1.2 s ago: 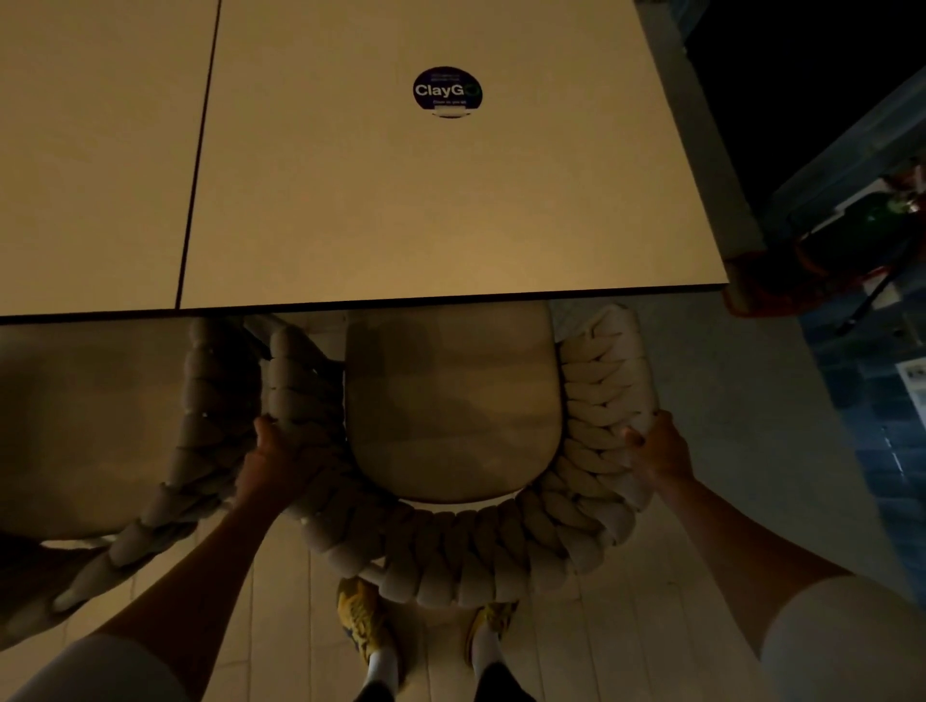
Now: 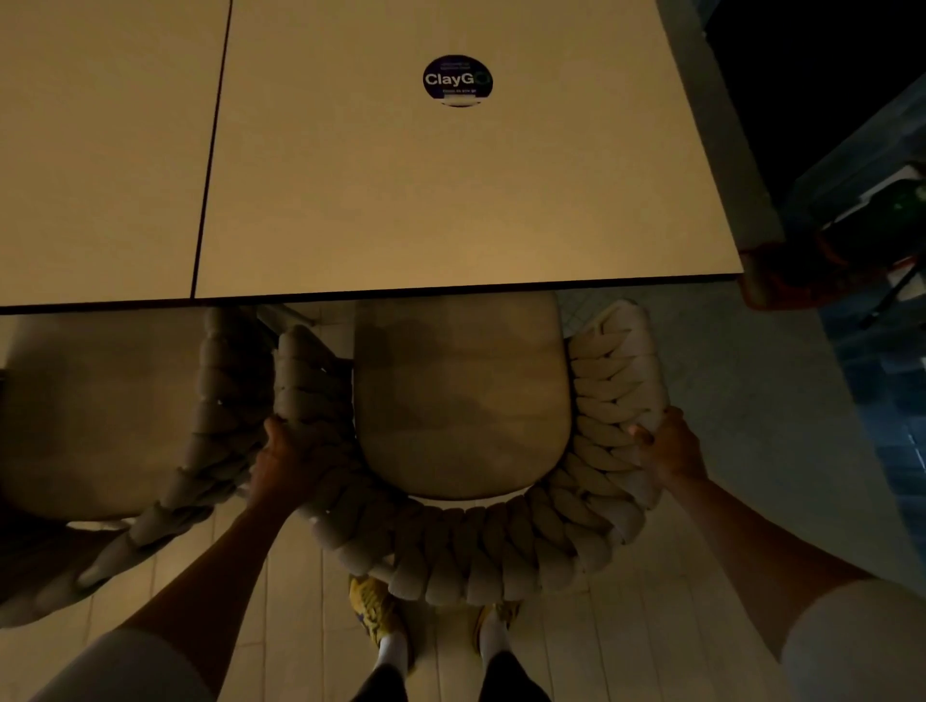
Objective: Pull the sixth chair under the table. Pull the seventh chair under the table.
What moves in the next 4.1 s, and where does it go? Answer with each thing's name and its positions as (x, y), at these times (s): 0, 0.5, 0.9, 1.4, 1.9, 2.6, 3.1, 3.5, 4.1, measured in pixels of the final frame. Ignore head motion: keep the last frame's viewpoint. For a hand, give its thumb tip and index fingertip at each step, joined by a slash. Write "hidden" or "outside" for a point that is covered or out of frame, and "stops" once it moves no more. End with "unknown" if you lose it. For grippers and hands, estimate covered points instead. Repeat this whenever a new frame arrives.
beige woven-back chair: (466, 437) (466, 436) (466, 429) (465, 431) (477, 419) stops
beige woven-back chair: (109, 446) (109, 446) (109, 446) (109, 446) (109, 446) (109, 446) (60, 441) (91, 434) (98, 442)
right hand: (633, 430)/(660, 420) (624, 432)/(661, 416) (583, 466)/(630, 439) (505, 574)/(538, 553) (380, 624)/(420, 522) outside/(165, 606) (29, 651)/(161, 570) (13, 553)/(132, 521) (100, 491)/(183, 484)

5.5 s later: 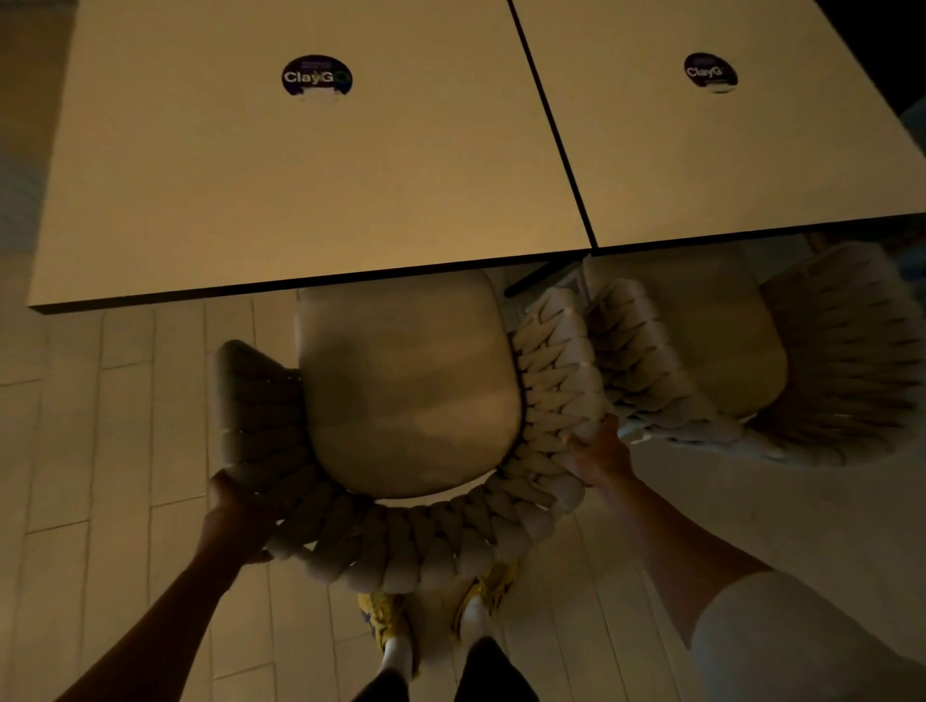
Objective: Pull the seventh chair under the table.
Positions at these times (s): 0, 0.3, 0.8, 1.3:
left hand: (270, 479)/(252, 480) (283, 501)/(246, 478) (271, 487)/(252, 484) (389, 450)/(362, 418)
right hand: (566, 434)/(603, 416) (568, 437)/(601, 420) (562, 456)/(596, 433) (562, 456)/(585, 447)

